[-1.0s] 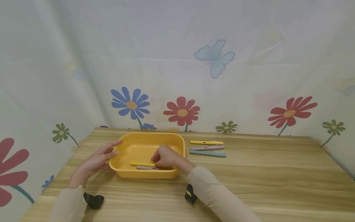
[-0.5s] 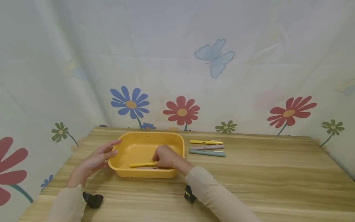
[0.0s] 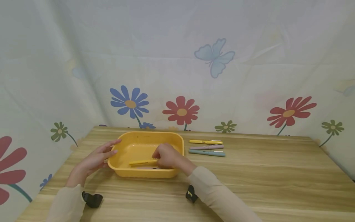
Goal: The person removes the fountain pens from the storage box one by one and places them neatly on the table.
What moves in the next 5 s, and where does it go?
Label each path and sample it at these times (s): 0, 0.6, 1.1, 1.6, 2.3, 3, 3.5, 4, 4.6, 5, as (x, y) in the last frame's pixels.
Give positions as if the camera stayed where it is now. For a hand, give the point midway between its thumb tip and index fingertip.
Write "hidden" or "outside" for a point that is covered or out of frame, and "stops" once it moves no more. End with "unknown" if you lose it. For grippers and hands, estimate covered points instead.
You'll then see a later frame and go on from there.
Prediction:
yellow fountain pen: (148, 162) (157, 150) (174, 145) (192, 142) (208, 148) (207, 156) (207, 158) stops
right hand: (154, 161) (164, 149) (179, 144) (196, 143) (211, 149) (209, 155) (208, 156) (208, 158) (212, 152) (217, 144)

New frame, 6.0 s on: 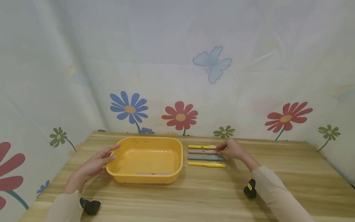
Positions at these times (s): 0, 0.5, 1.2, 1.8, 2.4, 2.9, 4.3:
right hand: (213, 150) (208, 144) (175, 149) (153, 158) (147, 168) (149, 170) (153, 167)

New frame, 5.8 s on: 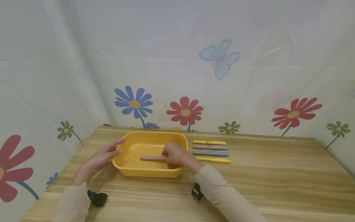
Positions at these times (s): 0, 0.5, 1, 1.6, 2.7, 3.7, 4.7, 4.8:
dusty pink fountain pen: (158, 158) (161, 154) (172, 150) (190, 150) (214, 158) (214, 164) stops
right hand: (163, 158) (164, 151) (176, 148) (194, 150) (219, 158) (216, 163) (213, 165) (213, 165)

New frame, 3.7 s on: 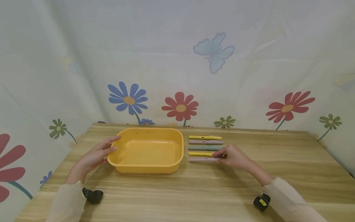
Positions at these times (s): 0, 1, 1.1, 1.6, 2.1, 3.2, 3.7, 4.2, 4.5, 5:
right hand: (211, 158) (208, 160) (208, 160) (209, 160) (209, 160) (203, 149) (186, 143) (169, 144) (160, 148) (152, 158)

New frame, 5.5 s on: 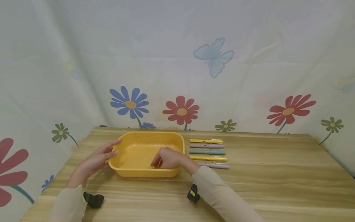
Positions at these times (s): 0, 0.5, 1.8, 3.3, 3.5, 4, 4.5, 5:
lilac fountain pen: hidden hidden (154, 158) (194, 159) (200, 160) (209, 166) (209, 171) (210, 173)
right hand: (152, 166) (152, 169) (161, 157) (200, 159) (205, 161) (214, 167) (214, 170) (214, 171)

